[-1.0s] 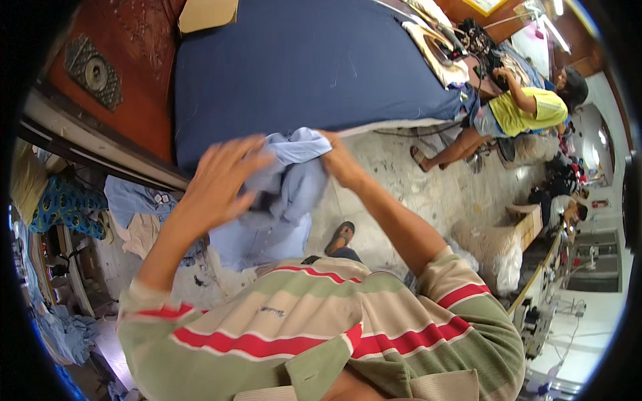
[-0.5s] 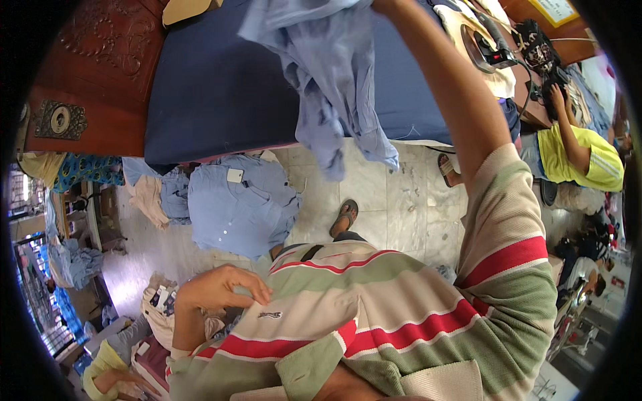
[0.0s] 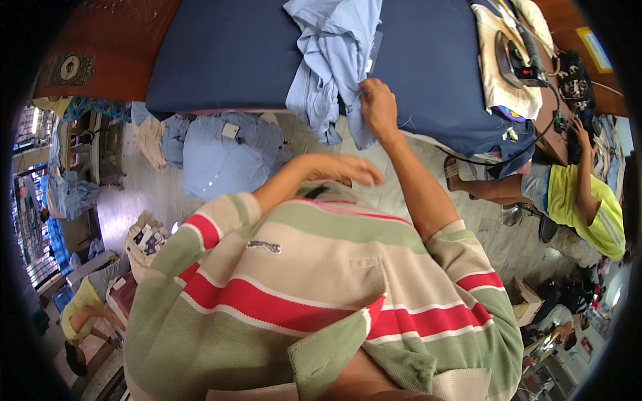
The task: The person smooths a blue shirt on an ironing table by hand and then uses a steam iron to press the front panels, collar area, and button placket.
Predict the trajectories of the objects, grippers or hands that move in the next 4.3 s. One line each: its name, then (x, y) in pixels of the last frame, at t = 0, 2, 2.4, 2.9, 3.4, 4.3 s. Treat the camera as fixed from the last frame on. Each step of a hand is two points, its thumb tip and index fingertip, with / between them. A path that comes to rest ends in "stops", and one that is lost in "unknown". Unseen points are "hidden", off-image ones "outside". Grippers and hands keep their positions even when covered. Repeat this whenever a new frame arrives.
light blue buttoned shirt: (333, 62) hidden (302, 11) (306, 23) (315, 47) (329, 57)
right hand: (361, 93)/(359, 87) outside (406, 75)/(408, 55) (435, 109)/(432, 101) (418, 2)/outside (433, 15)/(436, 11)

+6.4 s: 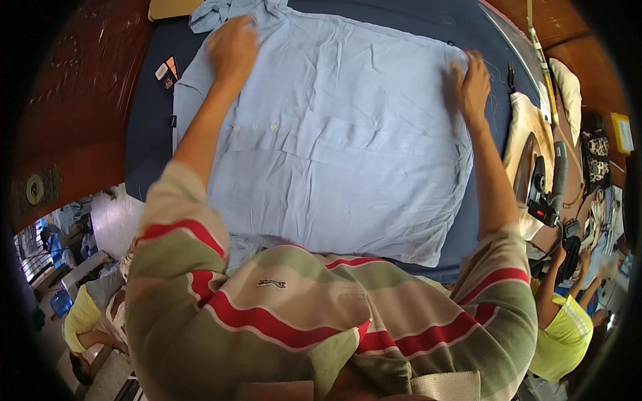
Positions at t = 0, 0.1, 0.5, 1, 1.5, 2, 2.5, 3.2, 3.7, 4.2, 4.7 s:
light blue buttoned shirt: (321, 138) (315, 141) (320, 138) (333, 146) (336, 154) (328, 140) (327, 146) (320, 157) (316, 160) (311, 163) (304, 141)
left hand: (261, 27)/(259, 12) (214, 62)/(204, 49) (232, 73)/(215, 54) (265, 121)/(245, 100) (273, 141)/(257, 122) (216, 98)/(195, 92) (195, 83)/(187, 68) (251, 227)/(238, 209) (239, 236)/(240, 231) (219, 221)/(203, 208) (176, 136)/(155, 134)
right hand: (454, 64)/(465, 49) (445, 82)/(455, 64) (430, 112)/(447, 85) (429, 228)/(448, 206) (433, 254)/(432, 250) (474, 137)/(481, 133) (482, 129)/(485, 131) (439, 246)/(439, 242) (448, 244)/(443, 243) (450, 228)/(453, 216) (445, 141)/(455, 121)

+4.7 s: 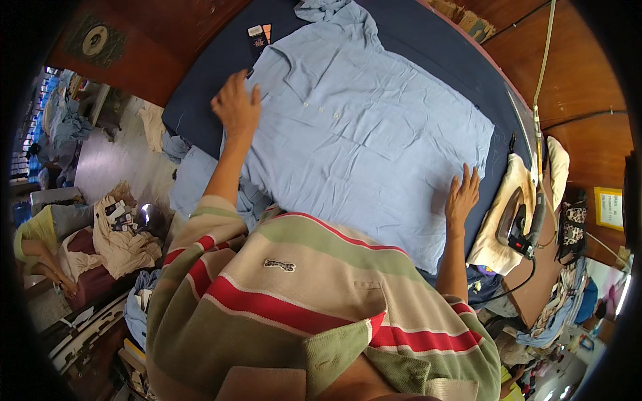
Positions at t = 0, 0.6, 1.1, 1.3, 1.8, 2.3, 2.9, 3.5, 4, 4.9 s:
light blue buttoned shirt: (361, 135) (374, 134) (388, 136) (383, 132) (369, 126) (371, 121) (375, 125) (373, 121) (374, 121) (360, 125)
steam iron: (520, 221) (520, 221) (520, 221) (520, 221) (520, 221) (520, 230) (417, 101) (432, 73) (418, 71) (323, 50)
left hand: (256, 82)/(240, 70) (355, 59)/(361, 48) (378, 40)/(377, 36) (371, 52)/(373, 44) (314, 40)/(317, 26) (306, 30)/(311, 20) (384, 47)/(381, 45) (384, 46)/(380, 44) (379, 47)/(375, 42) (251, 35)/(246, 32)
right hand: (456, 177)/(466, 165) (471, 135)/(473, 127) (489, 122)/(494, 123) (478, 134)/(488, 126) (507, 177)/(521, 168) (533, 216)/(535, 222) (411, 97)/(421, 86) (425, 52)/(441, 62) (414, 48)/(431, 56) (305, 28)/(327, 27)

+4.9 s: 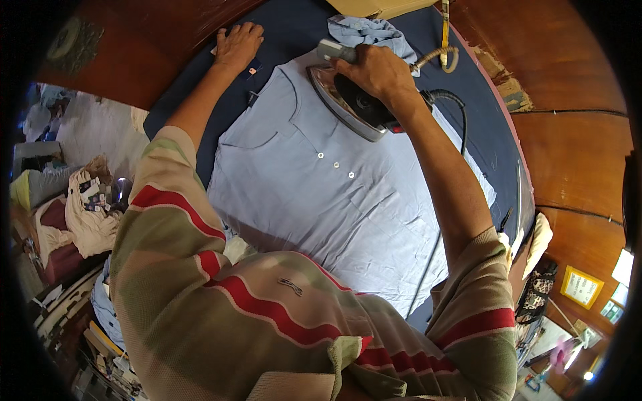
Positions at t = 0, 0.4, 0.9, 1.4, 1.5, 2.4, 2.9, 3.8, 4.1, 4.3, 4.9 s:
steam iron: (351, 98) (322, 86) (307, 99) (352, 125) (351, 118) (437, 217) (372, 123) (341, 75) (355, 120) (369, 125) (376, 127)
left hand: (266, 38)/(260, 32) (234, 117)/(226, 118) (231, 123)/(226, 129) (232, 121)/(227, 126) (232, 122)/(227, 127) (295, 114)/(293, 106) (281, 66)/(275, 62) (283, 66)/(274, 68) (287, 63)/(283, 58) (312, 56)/(306, 52) (307, 44)/(300, 47)
right hand: (336, 58)/(361, 60) (302, 53)/(330, 49) (287, 64)/(312, 51) (348, 102)/(372, 92) (348, 97)/(369, 86) (433, 209)/(444, 192) (358, 83)/(383, 86) (318, 35)/(347, 36) (347, 83)/(375, 83) (365, 87)/(390, 94) (360, 89)/(385, 94)

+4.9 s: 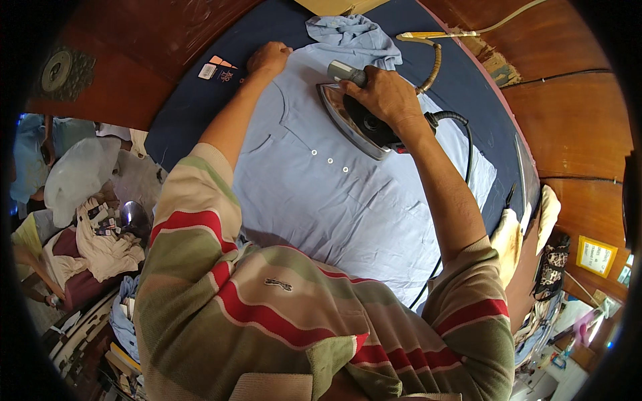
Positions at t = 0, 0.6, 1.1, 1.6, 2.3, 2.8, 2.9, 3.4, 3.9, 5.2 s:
steam iron: (361, 118) (341, 87) (330, 74) (306, 96) (345, 120) (374, 143) (397, 159) (465, 218) (467, 162) (422, 107)
left hand: (289, 49)/(283, 53) (289, 51)/(281, 54) (234, 72)/(228, 73) (225, 137)/(221, 140) (225, 138)/(220, 138) (307, 119)/(308, 96) (306, 118)/(305, 94) (292, 113)/(293, 88) (395, 96)/(406, 84) (386, 49)/(390, 48)
right hand: (343, 84)/(369, 86) (319, 49)/(345, 51) (299, 43)/(319, 33) (273, 75)/(296, 58) (334, 123)/(340, 94) (365, 151)/(370, 123) (391, 168)/(395, 141) (475, 215)/(482, 204) (476, 135)/(482, 137) (415, 68)/(429, 70)

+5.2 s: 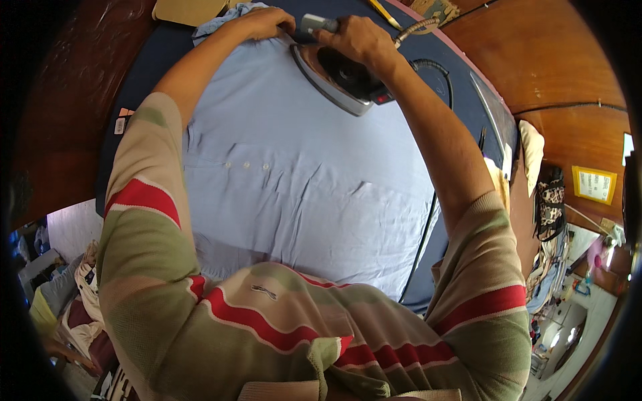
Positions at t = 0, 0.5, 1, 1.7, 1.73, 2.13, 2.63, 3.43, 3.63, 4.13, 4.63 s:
light blue buttoned shirt: (306, 175) (316, 178) (316, 178) (316, 171) (316, 172) (319, 170) (313, 176) stops
steam iron: (337, 74) (413, 122) (449, 133) (409, 149) (412, 150) (426, 117) (401, 96) (427, 175) (435, 172) (409, 167) (439, 166)
left hand: (285, 28)/(289, 24) (314, 74)/(313, 52) (300, 68)/(302, 44) (368, 69)/(368, 62) (369, 69)/(367, 63) (375, 63)/(364, 61) (329, 44)/(324, 39) (276, 59)/(279, 40) (274, 59)/(277, 40) (267, 57)/(276, 38) (268, 58)/(277, 40)
right hand: (311, 35)/(335, 31) (412, 93)/(424, 85) (454, 109)/(460, 103) (410, 141)/(424, 127) (414, 142)/(427, 130) (426, 85)/(438, 88) (390, 65)/(403, 56) (431, 168)/(442, 153) (440, 157)/(452, 148) (407, 158)/(421, 146) (445, 148)/(457, 143)

